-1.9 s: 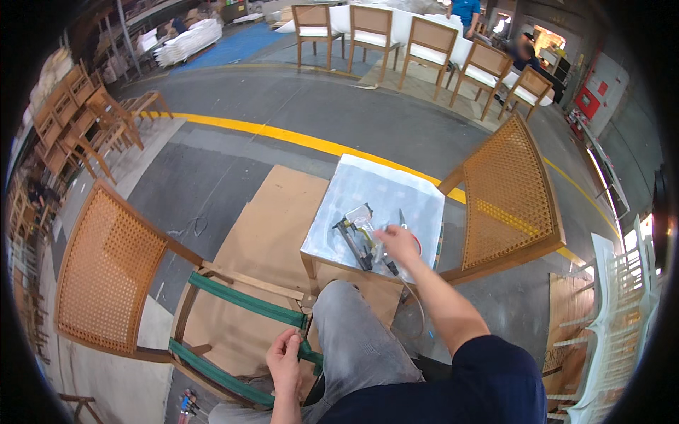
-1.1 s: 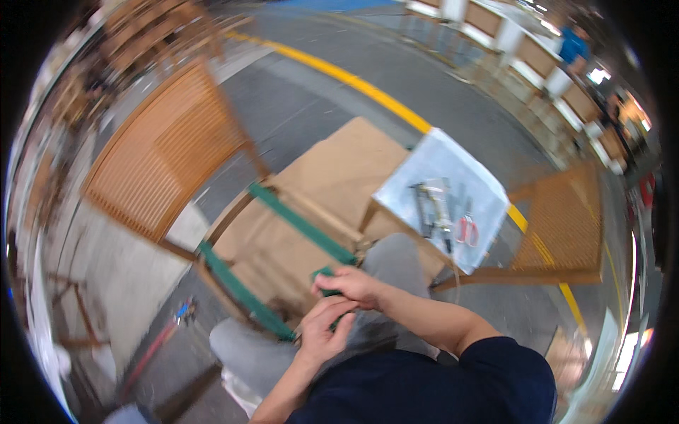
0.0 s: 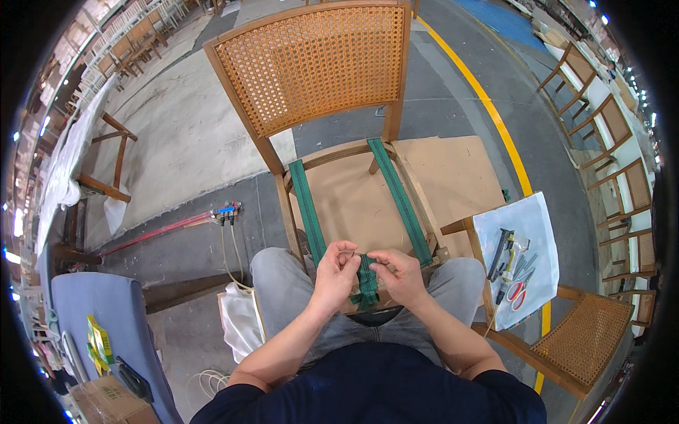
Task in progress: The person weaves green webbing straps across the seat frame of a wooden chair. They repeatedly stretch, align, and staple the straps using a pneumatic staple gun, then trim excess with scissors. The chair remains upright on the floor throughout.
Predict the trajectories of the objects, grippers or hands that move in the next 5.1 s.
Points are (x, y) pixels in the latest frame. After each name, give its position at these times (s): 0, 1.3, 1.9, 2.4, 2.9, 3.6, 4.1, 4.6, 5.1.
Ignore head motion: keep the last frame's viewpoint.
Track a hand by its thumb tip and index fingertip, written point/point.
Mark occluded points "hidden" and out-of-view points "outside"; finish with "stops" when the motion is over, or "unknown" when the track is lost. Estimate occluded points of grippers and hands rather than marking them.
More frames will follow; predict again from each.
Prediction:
pneumatic staple gun: (508, 260) (508, 260) (508, 260) (512, 267) (493, 200) (351, 152) (352, 153) (347, 155) (341, 156)
green webbing strap: (366, 278) (350, 216) (351, 223) (351, 226) (352, 221) (352, 226) (357, 224) stops
left hand: (360, 257)/(357, 249) (341, 176)/(334, 155) (342, 174)/(334, 152) (343, 174)/(334, 152) (345, 174)/(335, 153) (348, 176)/(337, 154) (347, 172)/(336, 165) (347, 174)/(346, 178) (347, 172)/(345, 178)
right hand: (373, 268)/(371, 256) (337, 153)/(339, 153) (479, 206)/(477, 206) (510, 261)/(516, 263) (486, 193)/(492, 185) (339, 146)/(346, 153) (342, 147)/(348, 154) (337, 151)/(344, 157) (333, 154)/(340, 160)

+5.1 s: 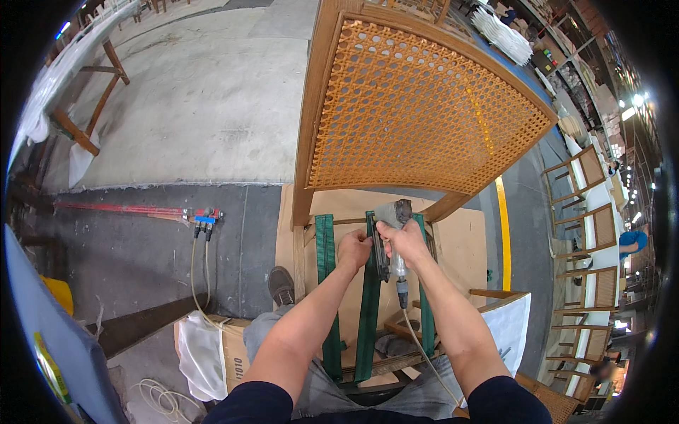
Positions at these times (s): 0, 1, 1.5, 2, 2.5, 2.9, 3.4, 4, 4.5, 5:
pneumatic staple gun: (393, 236) (519, 329) (500, 342) (492, 344) stops
green webbing strap: (369, 300) (372, 300) (373, 304) (367, 297) (380, 295) (381, 287) (360, 276) (367, 275) (369, 273) (362, 266)
left hand: (373, 237)/(368, 240) (387, 261)/(387, 263) (375, 352)/(381, 358) (372, 351)/(379, 352) (386, 351)/(393, 356) (387, 362)/(374, 356) (382, 350)/(354, 343) stops
right hand: (378, 223)/(381, 231) (522, 309)/(520, 307) (512, 322)/(503, 324) (502, 335)/(501, 334) (396, 341)/(393, 345) (376, 346)/(374, 347) (356, 341)/(361, 339) (375, 339)/(361, 345) (380, 329)/(366, 326) (370, 313)/(362, 310)

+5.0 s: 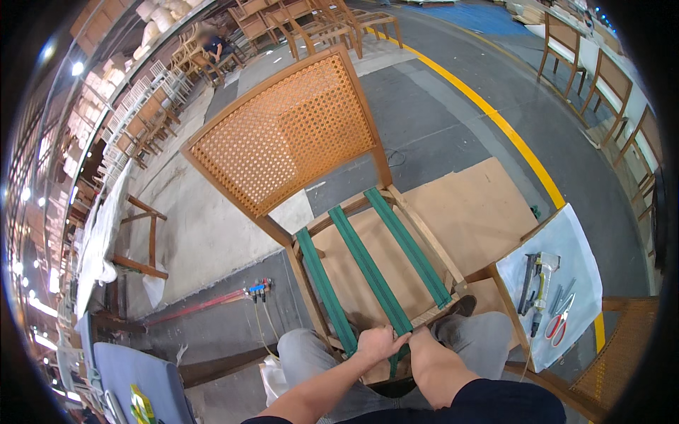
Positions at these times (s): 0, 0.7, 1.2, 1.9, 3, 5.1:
pneumatic staple gun: (539, 283) (539, 283) (539, 283) (539, 283) (539, 283) (431, 342)
green webbing strap: (370, 270) (360, 284) (359, 289) (362, 283) (369, 275) (381, 264)
left hand: (411, 334)/(386, 337) (405, 342)/(394, 336) (402, 350)/(391, 342) (404, 332)/(403, 337) (399, 323)/(406, 327) (411, 322)/(415, 327)
right hand: (410, 308)/(400, 309) (408, 316)/(399, 318) (413, 319)/(406, 323) (384, 288)/(379, 297) (407, 345)/(415, 354) (414, 346)/(421, 342)

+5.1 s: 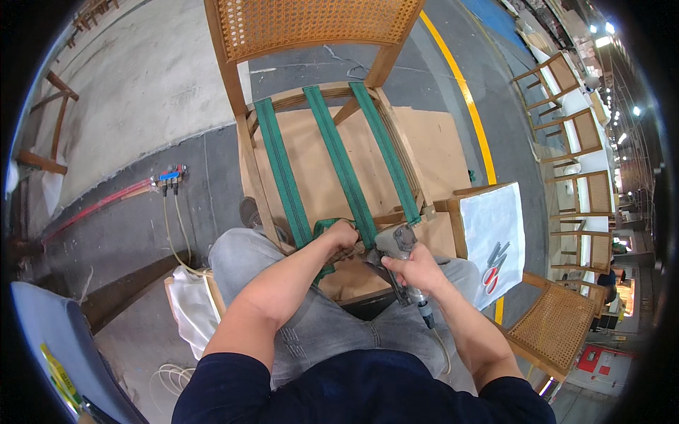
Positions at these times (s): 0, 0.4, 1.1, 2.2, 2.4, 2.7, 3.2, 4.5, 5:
pneumatic staple gun: (398, 260) (397, 260) (456, 258) (405, 252) (404, 254) (401, 256) (396, 259) (493, 235) (493, 235)
red-handled scissors: (492, 276) (492, 276) (492, 276) (492, 276) (492, 276) (492, 276) (492, 276) (495, 267) (494, 299)
green webbing strap: (343, 164) (346, 161) (351, 171) (347, 161) (348, 160) (346, 160) (343, 160) (357, 168) (361, 167)
left hand: (364, 235)/(366, 241) (361, 235)/(366, 240) (368, 260)/(355, 250) (367, 204)/(373, 214) (368, 204)/(374, 214) (367, 204)/(373, 213) (366, 203)/(372, 213) (354, 248)/(340, 248) (359, 224)/(361, 234)
right hand: (387, 260)/(390, 257) (380, 261)/(386, 260) (458, 255)/(456, 254) (392, 246)/(395, 253) (390, 246)/(394, 253) (387, 251)/(392, 254) (384, 252)/(388, 255) (487, 265)/(490, 264) (487, 292)/(492, 283)

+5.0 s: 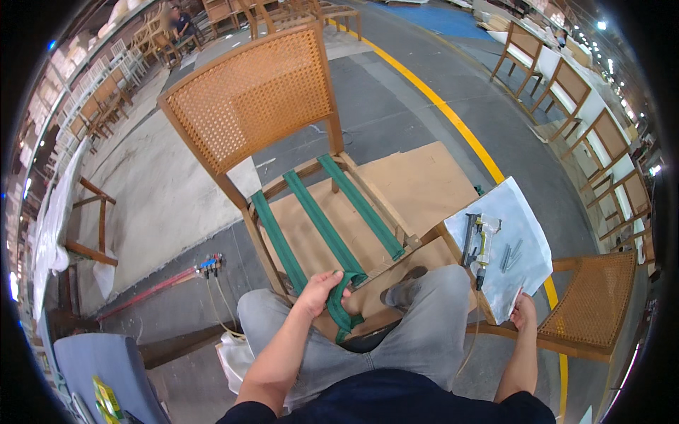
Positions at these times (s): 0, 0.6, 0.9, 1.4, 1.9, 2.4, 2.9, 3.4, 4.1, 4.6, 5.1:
red-handled scissors: (518, 300) (397, 270) (387, 272) (492, 248) (514, 270) (515, 289) (515, 289) (515, 289) (515, 289) hidden hidden
green webbing strap: hidden hidden hidden (354, 279) (374, 291) (331, 285) (323, 266) (326, 302) (322, 286) (324, 250) (323, 252)
left hand: (342, 270)/(349, 279) (342, 260)/(350, 267) (348, 264)/(355, 271) (352, 282)/(348, 287) (374, 299)/(367, 309) (305, 268)/(310, 265) (285, 245)/(283, 248) (312, 289)/(313, 292) (308, 271)/(300, 265) (281, 218)/(276, 209) (294, 217)/(283, 202)
right hand: (512, 296)/(517, 285) (403, 279)/(398, 261) (388, 275)/(377, 267) (481, 245)/(494, 239) (504, 267)/(512, 261) (361, 326)/(358, 325) (370, 325)/(370, 318) (325, 287)/(326, 282) (318, 263)/(315, 257) (294, 197)/(295, 196) (287, 199)/(290, 197)

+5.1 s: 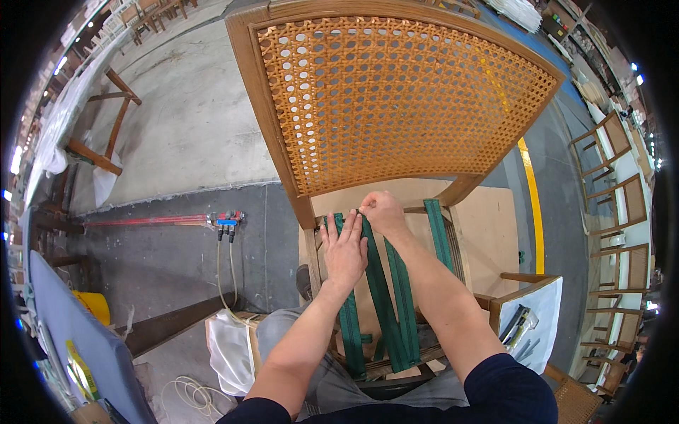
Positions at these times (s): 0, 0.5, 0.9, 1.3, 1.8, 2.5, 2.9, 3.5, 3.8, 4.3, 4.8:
pneumatic staple gun: (519, 326) (519, 326) (514, 329) (526, 333) (440, 257) (385, 235) (383, 234) (381, 236) (378, 237) (382, 235) (459, 265)
left hand: (364, 238)/(358, 213) (364, 239)/(357, 211) (363, 237)/(357, 210) (371, 236)/(364, 208) (369, 239)/(362, 210) (370, 239)/(363, 211) (368, 236)/(355, 229) stops
right hand: (360, 207)/(364, 204) (519, 292)/(519, 291) (516, 328)/(521, 330) (530, 329)/(535, 324) (430, 241)/(431, 235) (370, 213)/(377, 223) (368, 213)/(376, 220) (365, 214)/(373, 222) (362, 217)/(369, 225) (369, 214)/(377, 223) (451, 242)/(450, 246)

